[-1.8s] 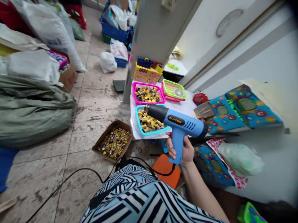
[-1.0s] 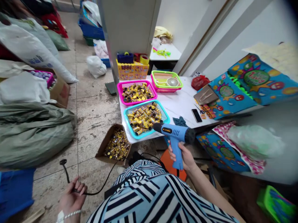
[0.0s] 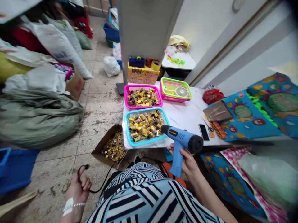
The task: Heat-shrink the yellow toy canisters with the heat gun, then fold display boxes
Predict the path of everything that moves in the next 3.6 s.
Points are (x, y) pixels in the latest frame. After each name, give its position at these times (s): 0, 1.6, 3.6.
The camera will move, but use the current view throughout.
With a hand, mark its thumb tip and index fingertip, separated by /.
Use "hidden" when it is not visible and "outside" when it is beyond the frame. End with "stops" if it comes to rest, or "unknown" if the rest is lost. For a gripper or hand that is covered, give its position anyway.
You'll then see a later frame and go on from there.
blue heat gun: (182, 140) (184, 112) hidden
black power plug with cord: (86, 167) hidden outside
left hand: (82, 171)/(87, 167) (104, 129)/(104, 130) outside
right hand: (180, 148)/(176, 145) (164, 120)/(165, 117) unknown

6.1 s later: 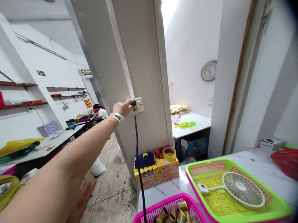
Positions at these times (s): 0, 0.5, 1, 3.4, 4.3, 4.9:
left hand: (132, 105)/(131, 101) (136, 164)/(139, 165) unknown

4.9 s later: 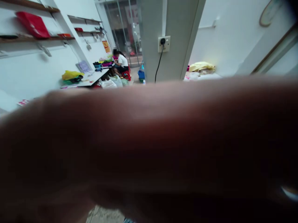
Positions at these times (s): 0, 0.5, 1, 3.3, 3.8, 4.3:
blue heat gun: (184, 169) (175, 160) (197, 155) (158, 144) (170, 145) (199, 141)
turquoise basket of yellow canisters: (170, 151) (170, 151) (170, 151) (170, 151) (170, 151) (175, 155)

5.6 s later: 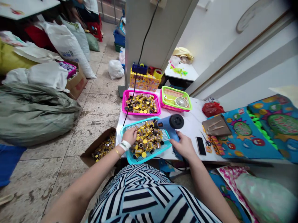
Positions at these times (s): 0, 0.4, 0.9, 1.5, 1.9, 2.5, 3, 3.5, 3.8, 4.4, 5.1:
blue heat gun: (170, 125) (174, 124) (169, 124) (161, 133) (183, 129) (176, 124) (174, 125) (174, 137) (172, 146) (167, 149) (180, 173)
left hand: (136, 132)/(138, 132) (146, 131)/(148, 129) (118, 163)/(118, 163) (131, 154)/(128, 159) (125, 147)/(122, 148) (125, 148)/(125, 149) (127, 154)/(126, 156) (119, 163)/(118, 164) (121, 163)/(120, 164) (145, 176)/(153, 166) (102, 168)/(106, 159)
right hand: (171, 138)/(172, 132) (175, 139)/(175, 132) (172, 137)/(173, 131) (165, 149)/(165, 144) (181, 144)/(183, 140) (175, 137)/(175, 132) (176, 139)/(177, 134) (175, 154)/(176, 149) (172, 163)/(173, 158) (163, 168)/(165, 163) (170, 193)/(173, 196)

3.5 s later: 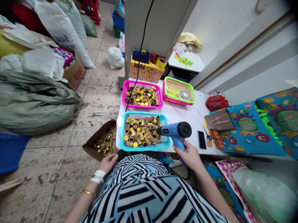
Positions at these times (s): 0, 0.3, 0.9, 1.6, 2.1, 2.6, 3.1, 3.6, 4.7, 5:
blue heat gun: (176, 131) (173, 140) (168, 143) (180, 166) (187, 159) (186, 153) (180, 146) (176, 139) (171, 136) (171, 133)
left hand: (119, 155)/(118, 155) (121, 155)/(121, 155) (145, 167)/(153, 158) (103, 159)/(106, 150) (126, 141)/(123, 140) (129, 136)/(127, 139) (128, 139)/(125, 143) (120, 153)/(116, 157) (127, 143)/(124, 145) (126, 142)/(124, 145)
right hand: (177, 148)/(177, 143) (173, 157)/(173, 152) (163, 161)/(166, 156) (170, 185)/(172, 187) (178, 179)/(181, 175) (179, 171)/(181, 168) (176, 164)/(178, 159) (174, 157)/(175, 153) (169, 152)/(171, 147) (168, 149)/(170, 144)

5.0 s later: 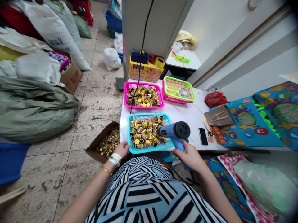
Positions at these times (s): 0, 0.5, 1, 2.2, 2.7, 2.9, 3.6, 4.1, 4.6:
blue heat gun: (175, 132) (169, 115) (167, 117) (146, 119) (143, 121) (149, 129) (163, 136) (183, 133) (175, 137)
left hand: (131, 144)/(128, 147) (131, 145)/(129, 149) (131, 145)/(128, 149) (100, 208)/(98, 212) unknown
right hand: (174, 148)/(175, 143) (170, 129)/(171, 128) (169, 131)/(171, 131) (151, 133)/(152, 131) (146, 136)/(148, 133) (150, 147)/(151, 142) (166, 155)/(166, 149) (185, 152)/(184, 146) (180, 156)/(178, 151)

